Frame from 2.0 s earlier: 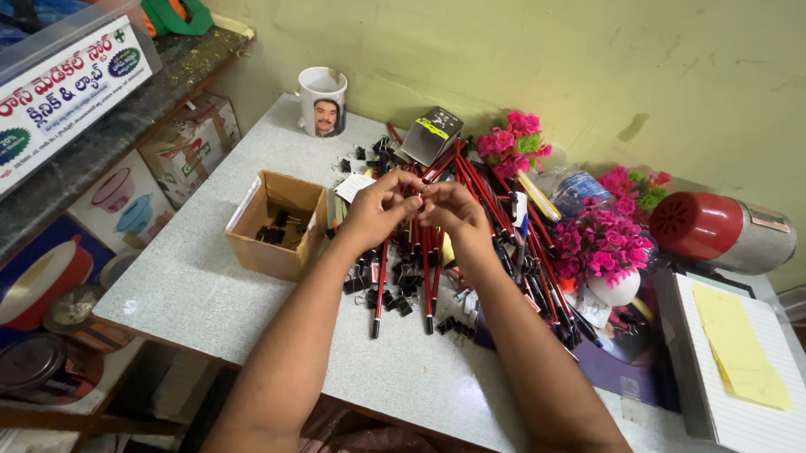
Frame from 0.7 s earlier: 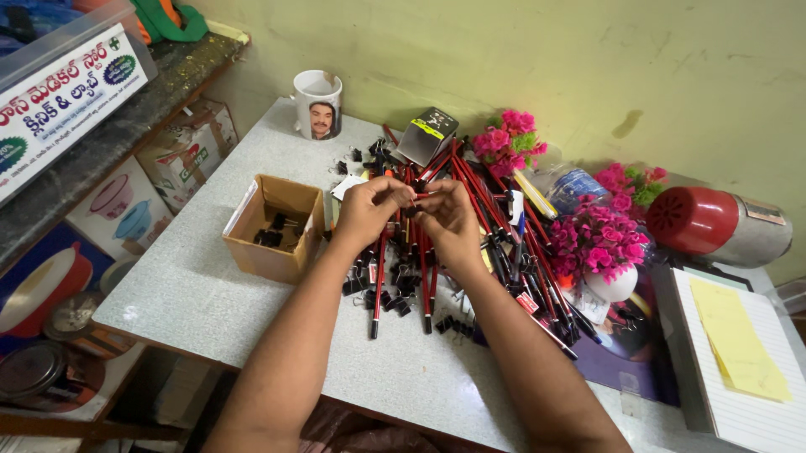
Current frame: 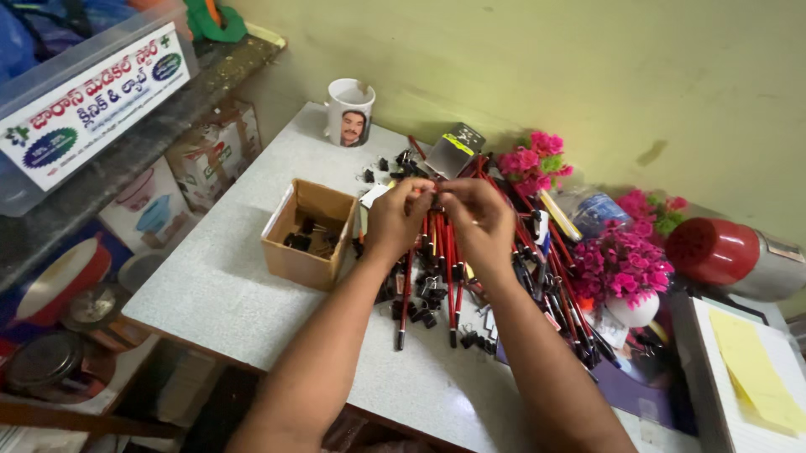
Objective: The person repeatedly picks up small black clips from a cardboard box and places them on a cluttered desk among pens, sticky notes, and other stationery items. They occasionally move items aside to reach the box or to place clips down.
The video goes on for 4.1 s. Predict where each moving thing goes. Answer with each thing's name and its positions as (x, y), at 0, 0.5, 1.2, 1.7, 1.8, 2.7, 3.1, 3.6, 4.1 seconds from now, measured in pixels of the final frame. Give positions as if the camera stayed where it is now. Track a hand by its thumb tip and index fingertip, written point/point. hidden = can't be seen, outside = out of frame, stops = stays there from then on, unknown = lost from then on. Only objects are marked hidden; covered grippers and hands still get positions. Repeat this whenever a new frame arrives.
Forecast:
small black binder clip: hidden hidden hidden (462, 219) (461, 218) (449, 212) (457, 206) (454, 205) (358, 202)
left hand: (427, 198)/(426, 192) (431, 197)/(431, 193) (420, 186)/(425, 182) (457, 220)/(462, 209) (457, 220)/(459, 209) (439, 200)/(449, 201) (449, 209)/(459, 194) (448, 203)/(452, 190) (439, 213)/(442, 192)
right hand: (448, 199)/(446, 190) (397, 193)/(394, 175) (403, 270)/(399, 263) (477, 210)/(470, 215) (477, 210)/(470, 213) (454, 228)/(457, 208) (463, 218)/(466, 207) (453, 220)/(453, 215) (368, 208)/(372, 191)

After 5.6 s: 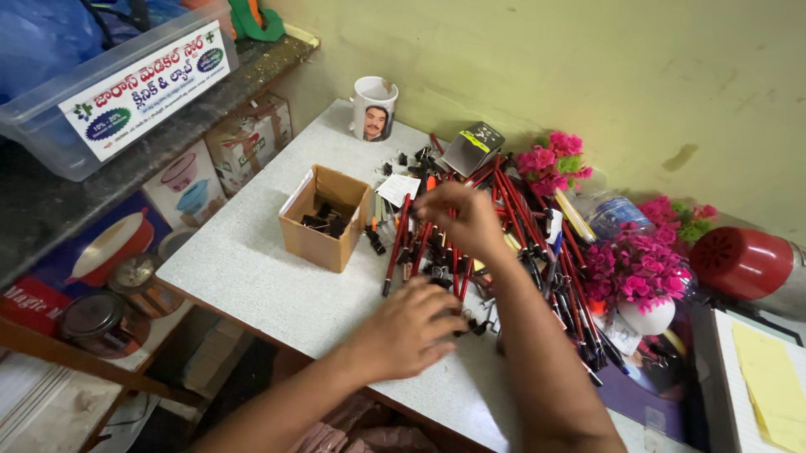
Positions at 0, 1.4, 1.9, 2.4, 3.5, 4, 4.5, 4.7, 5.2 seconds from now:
small black binder clip: hidden (489, 208) (483, 216) (481, 210) (473, 209) hidden hidden hidden hidden
left hand: (454, 349)/(462, 324) (482, 229)/(483, 193) (480, 226)/(489, 212) (475, 214)/(480, 202) (467, 206)/(474, 202) (466, 205)/(467, 191) (453, 203)/(457, 185) (440, 203)/(456, 195) (430, 204)/(448, 196)
right hand: (422, 214)/(419, 206) (488, 221)/(492, 192) (484, 219)/(489, 198) (488, 219)/(488, 208) (484, 215)/(482, 208) (451, 179)/(453, 168) (445, 182)/(434, 163) (494, 195)/(486, 186) (484, 232)/(465, 216)

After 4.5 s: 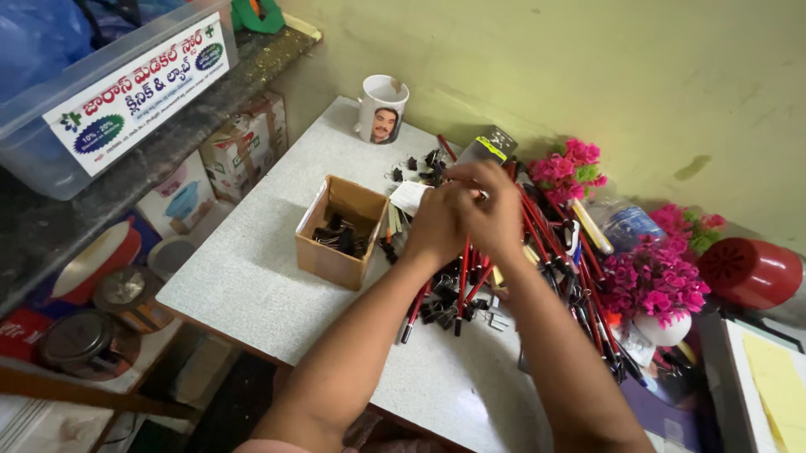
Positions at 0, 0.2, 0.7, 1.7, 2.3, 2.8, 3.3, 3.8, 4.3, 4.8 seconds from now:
small black binder clip: hidden hidden hidden (468, 236) (483, 227) (483, 226) (471, 194) (487, 209) (465, 225) (483, 217)
left hand: (467, 214)/(472, 195) (453, 214)/(470, 205) (442, 214)/(462, 206) (462, 209)/(476, 201) (482, 235)/(488, 214) (479, 232)/(485, 212) (462, 205)/(464, 189) (474, 210)/(477, 202) (469, 197)/(466, 195) (484, 204)/(481, 207)
right hand: (464, 196)/(452, 175) (510, 206)/(503, 197) (501, 247)/(482, 229) (473, 240)/(472, 237) (484, 237)/(485, 218) (487, 242)/(492, 202) (493, 244)/(488, 204) (495, 224)/(497, 194) (477, 230)/(473, 218) (491, 222)/(485, 215)

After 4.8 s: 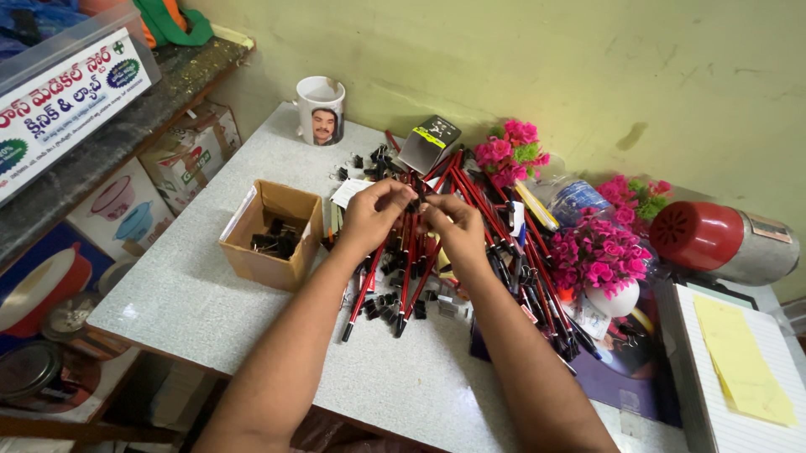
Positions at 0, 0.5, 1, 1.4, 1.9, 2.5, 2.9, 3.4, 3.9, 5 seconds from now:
left hand: (413, 191)/(414, 194) (410, 193)/(418, 197) (410, 196)/(406, 202) (417, 205)/(412, 185) (406, 197)/(411, 187) (419, 206)/(425, 189) (418, 219)/(428, 190) (413, 207)/(414, 204) (415, 213)/(416, 205) (437, 258)/(424, 198)
right hand: (428, 208)/(423, 202) (436, 208)/(431, 203) (423, 195)/(422, 186) (300, 198)/(291, 180) (435, 217)/(438, 174) (425, 218)/(437, 182) (435, 215)/(442, 185) (418, 232)/(418, 185) (433, 204)/(430, 198) (429, 184)/(429, 169)

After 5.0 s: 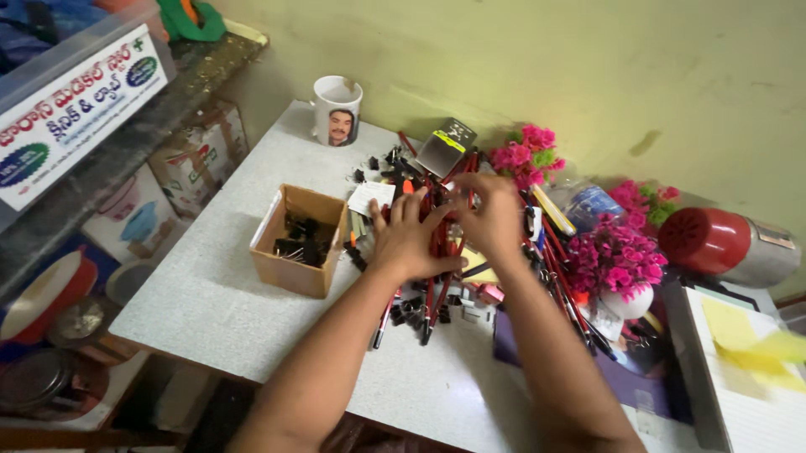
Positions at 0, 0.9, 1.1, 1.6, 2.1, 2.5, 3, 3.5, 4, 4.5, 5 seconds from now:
small black binder clip: hidden hidden hidden hidden hidden (529, 212) (509, 211) (498, 215) (493, 216) (334, 205) hidden
bunch of red pencils: (437, 252) (442, 231) (439, 248) (428, 245) (412, 248) stops
bunch of black pens and red pencils: (554, 284) (554, 284) (554, 284) (549, 304) (543, 289) stops
left hand: (458, 268)/(445, 208) (444, 219)/(450, 194) (474, 241)/(471, 199) (483, 241)/(484, 214) (530, 269)/(523, 227) (536, 226)/(536, 199) (501, 214)/(498, 202) (494, 223)/(496, 207) (483, 223)/(485, 209) (453, 228)/(455, 206) (435, 225)/(432, 202)
right hand: (456, 195)/(457, 180) (426, 275)/(429, 230) (474, 250)/(468, 226) (558, 307)/(552, 299) (542, 236)/(541, 230) (536, 212)/(527, 206) (523, 213)/(513, 205) (502, 222)/(509, 215) (491, 224)/(500, 215) (351, 215)/(343, 188) (470, 177)/(469, 166)

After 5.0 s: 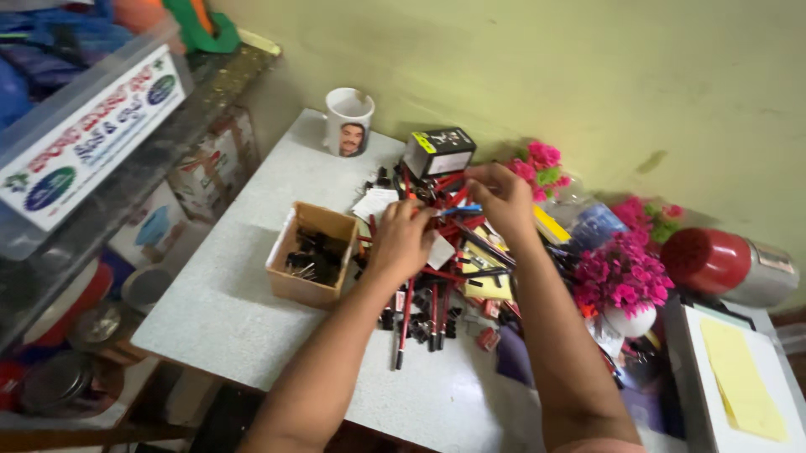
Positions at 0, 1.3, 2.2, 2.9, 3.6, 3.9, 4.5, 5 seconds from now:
black box with yellow label: (440, 152) (432, 100) (294, 153) (299, 164) stops
pink and green artificial flowers in white pot: (535, 172) (534, 133) (343, 141) (351, 142) stops
bunch of red pencils: (413, 262) (413, 262) (413, 262) (413, 262) (427, 252) (413, 247) (430, 244) (430, 244)
bunch of black pens and red pencils: (535, 296) (535, 296) (535, 296) (548, 304) (574, 299) (564, 298) (574, 299) (564, 304)
flat yellow and white case: (549, 225) (549, 225) (549, 225) (526, 221) (560, 226) (553, 221) (560, 197) (560, 197)
left hand: (436, 232)/(433, 210) (429, 123)/(407, 72) (322, 174)/(277, 121) (504, 323)/(525, 258) (503, 250)/(514, 234) (473, 206)/(477, 182) (539, 360)/(566, 348) (523, 288)/(533, 290)
right hand: (471, 184)/(470, 173) (545, 141)/(556, 120) (356, 138)/(372, 106) (529, 237)/(512, 204) (584, 264)/(575, 246) (541, 280)/(554, 251) (569, 231)/(557, 217) (560, 306)/(553, 292)

